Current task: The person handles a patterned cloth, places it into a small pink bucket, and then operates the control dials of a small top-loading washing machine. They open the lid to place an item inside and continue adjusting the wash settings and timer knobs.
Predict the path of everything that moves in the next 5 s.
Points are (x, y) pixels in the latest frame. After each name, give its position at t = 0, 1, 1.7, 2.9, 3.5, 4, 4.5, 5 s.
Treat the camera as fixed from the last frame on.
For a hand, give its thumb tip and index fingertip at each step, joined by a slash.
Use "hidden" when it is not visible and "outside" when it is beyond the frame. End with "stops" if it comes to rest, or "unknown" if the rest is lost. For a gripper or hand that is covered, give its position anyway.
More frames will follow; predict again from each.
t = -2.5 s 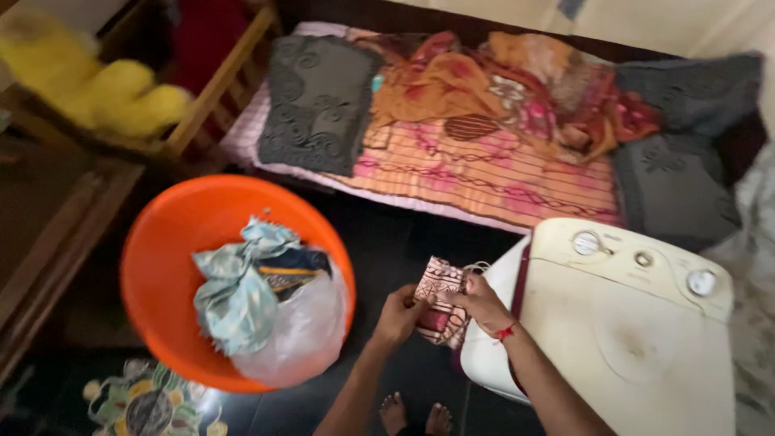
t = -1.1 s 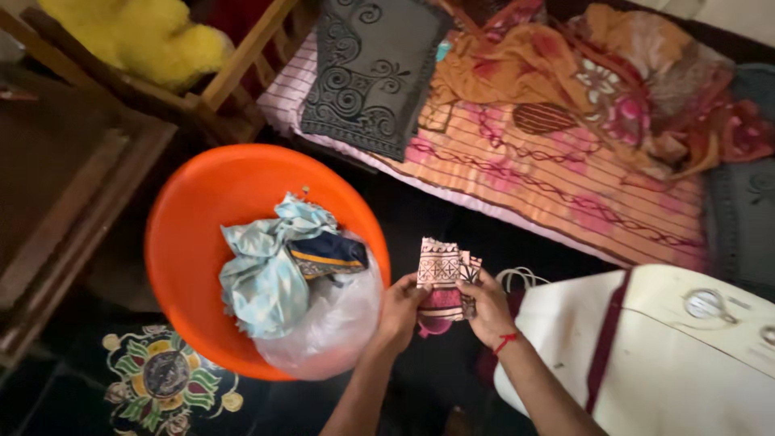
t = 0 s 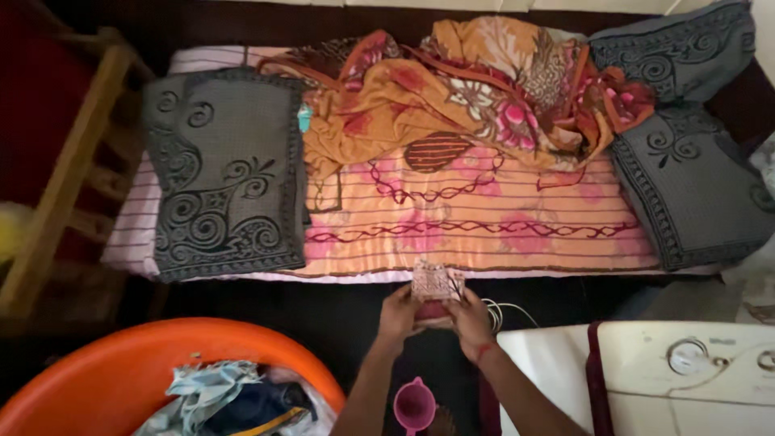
folded pink and maroon patterned cloth: (436, 294) (422, 228) stops
small pink plastic mug: (414, 406) (414, 406) (414, 406) (424, 400) (428, 402) (441, 421) (445, 431) outside
left hand: (420, 299)/(423, 288) (415, 314)/(399, 293) (410, 419)/(407, 398) (412, 401)/(409, 396) (416, 402)/(414, 396) (424, 424)/(422, 401) (426, 430)/(425, 402) outside/(426, 408)
right hand: (446, 302)/(446, 292) (437, 318)/(439, 309) (440, 424)/(436, 415) (420, 393)/(413, 396) (423, 397)/(421, 395) (433, 406)/(430, 406) (435, 420)/(432, 415) (435, 424)/(434, 423)

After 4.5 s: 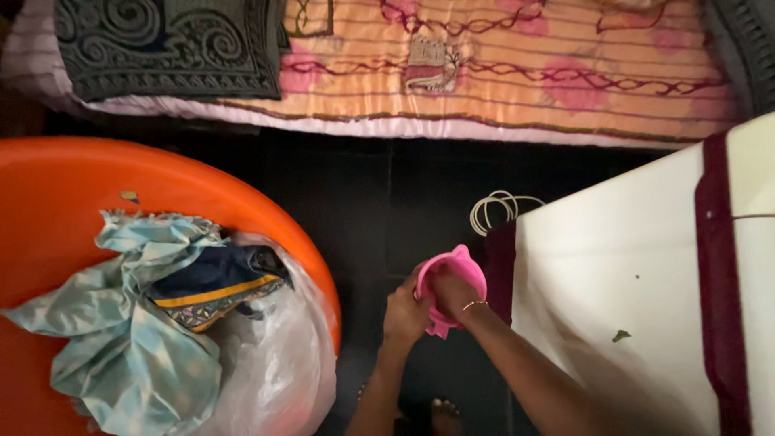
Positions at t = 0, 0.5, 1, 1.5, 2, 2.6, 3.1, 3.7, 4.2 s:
small pink plastic mug: (451, 288) (453, 290) (461, 294) (474, 241) (429, 80) (394, 58) (392, 55) (395, 39) (395, 48)
left hand: (425, 291)/(426, 263) (426, 295)/(427, 266) (434, 299)/(434, 270) (435, 248)/(432, 221) (396, 93)/(397, 66) (375, 65)/(369, 60) (369, 65)/(361, 57) (374, 51)/(378, 46) (376, 58)/(357, 50)
right hand: (431, 291)/(428, 287) (433, 292)/(431, 293) (439, 304)/(440, 301) (452, 246)/(450, 244) (412, 109)/(402, 103) (392, 45)/(388, 61) (392, 88)/(392, 90) (414, 35)/(397, 32) (412, 38)/(399, 29)

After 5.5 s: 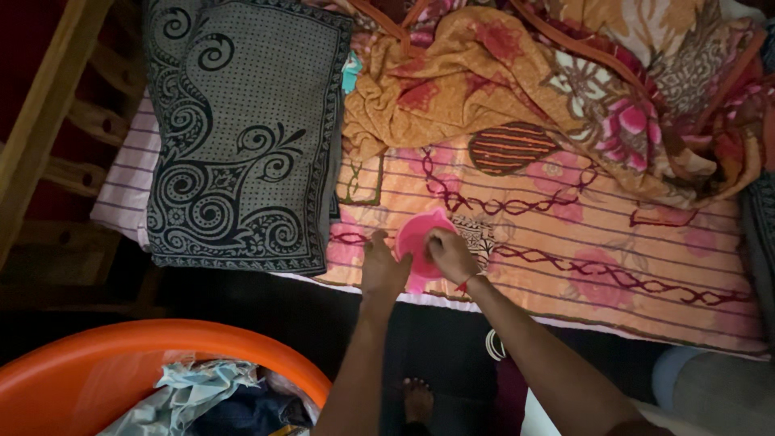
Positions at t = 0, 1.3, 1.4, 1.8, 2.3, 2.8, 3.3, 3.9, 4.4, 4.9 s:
small pink plastic mug: (426, 246) outside outside outside outside (444, 429) outside stops
small wet brownish rag: (432, 245) outside outside outside (440, 419) (446, 415) (452, 410) hidden hidden (440, 430)
left hand: (408, 255)/(385, 233) outside outside outside (418, 425)/(417, 412) (429, 412)/(427, 399) outside (443, 423)/(438, 407) (439, 422)/(444, 413) (430, 423)/(439, 420)
right hand: (431, 239)/(426, 244) outside outside outside (441, 413)/(433, 402) (439, 395)/(436, 391) (449, 410)/(445, 401) (450, 398)/(445, 409) (443, 402)/(438, 411) (449, 404)/(441, 416)

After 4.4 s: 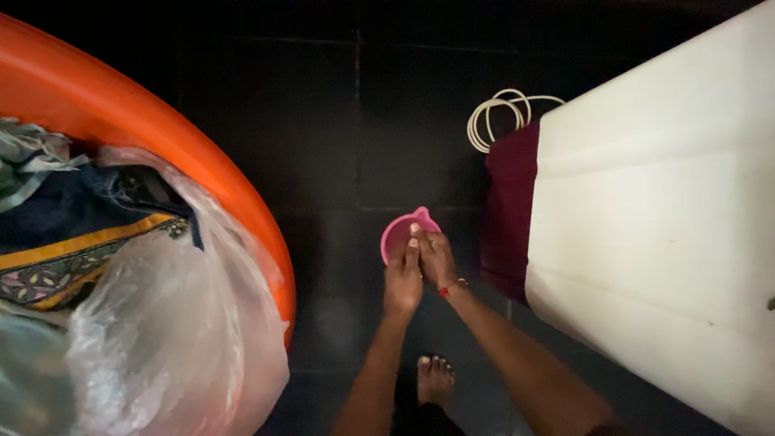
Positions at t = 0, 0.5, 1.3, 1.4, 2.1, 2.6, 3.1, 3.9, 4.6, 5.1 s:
small wet brownish rag: hidden (414, 256) (475, 362) (521, 433) hidden outside hidden hidden hidden hidden
left hand: (411, 241)/(418, 240) (399, 250)/(413, 252) (444, 343)/(459, 343) (465, 368)/(487, 370) unknown
right hand: (417, 228)/(412, 247) (425, 224)/(414, 245) (500, 347)/(477, 337) (559, 412)/(515, 388) unknown

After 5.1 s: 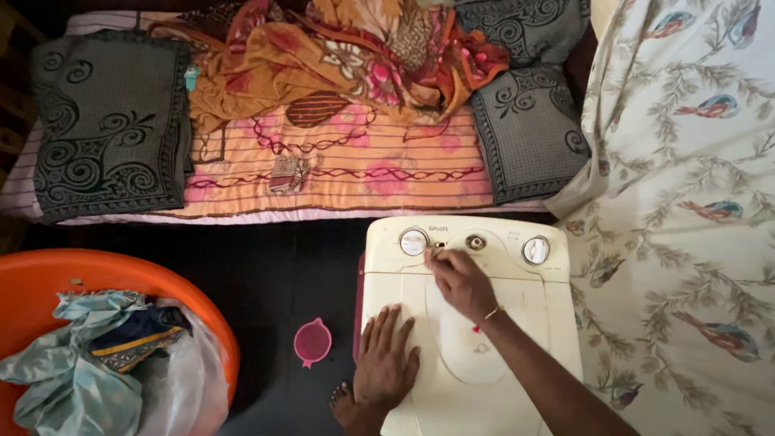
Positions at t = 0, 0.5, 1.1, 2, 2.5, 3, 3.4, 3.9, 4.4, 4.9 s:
small wet brownish rag: (437, 258) hidden hidden hidden hidden hidden hidden (356, 307) (359, 321) (362, 334)
left hand: (416, 348)/(410, 318) (415, 347)/(409, 317) (412, 345)/(407, 316) (416, 346)/(406, 321) (410, 348)/(406, 322) (421, 369)/(419, 359) (423, 366)/(423, 350) (420, 366)/(420, 359) (348, 345)/(352, 332) (359, 354)/(358, 322)
right hand: (436, 272)/(428, 260) (398, 223)/(390, 219) (384, 227)/(373, 224) (357, 295)/(362, 297) (351, 269)/(353, 272) (346, 294)/(357, 296) (352, 311)/(355, 314) (349, 306)/(337, 297) (363, 329)/(354, 329) (370, 364)/(363, 357)

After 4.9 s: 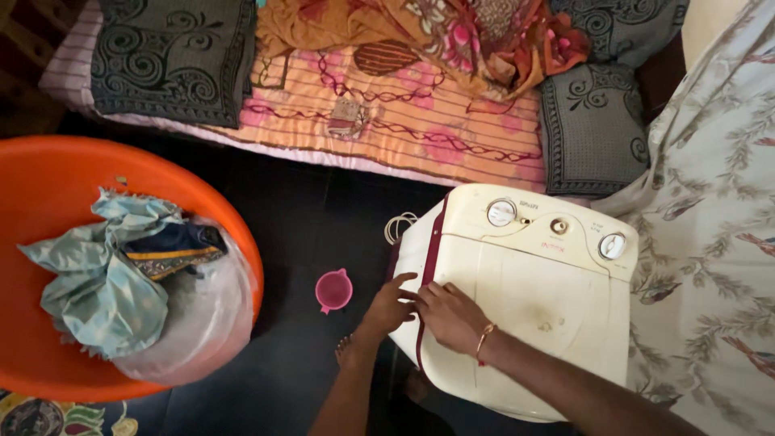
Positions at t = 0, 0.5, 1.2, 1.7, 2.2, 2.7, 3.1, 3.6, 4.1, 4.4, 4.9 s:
small wet brownish rag: (438, 288) (433, 300) (473, 235) (463, 328) (476, 255) (466, 332) hidden hidden hidden (446, 217) (476, 232)
left hand: (415, 309)/(417, 279) (426, 303)/(431, 256) (428, 305)/(436, 253) (442, 337)/(439, 253) (443, 333)/(438, 251) (445, 337)/(438, 251) (445, 335)/(437, 252) (442, 308)/(439, 270) (433, 327)/(437, 265) (439, 333)/(431, 250) (442, 333)/(432, 250)
right hand: (438, 319)/(429, 312) (444, 309)/(436, 301) (474, 243)/(466, 237) (462, 339)/(457, 327) (473, 255)/(470, 257) (466, 340)/(463, 328) (448, 210)/(443, 207) (472, 189)/(467, 186) (447, 232)/(439, 203) (463, 234)/(445, 214) (486, 245)/(471, 234)

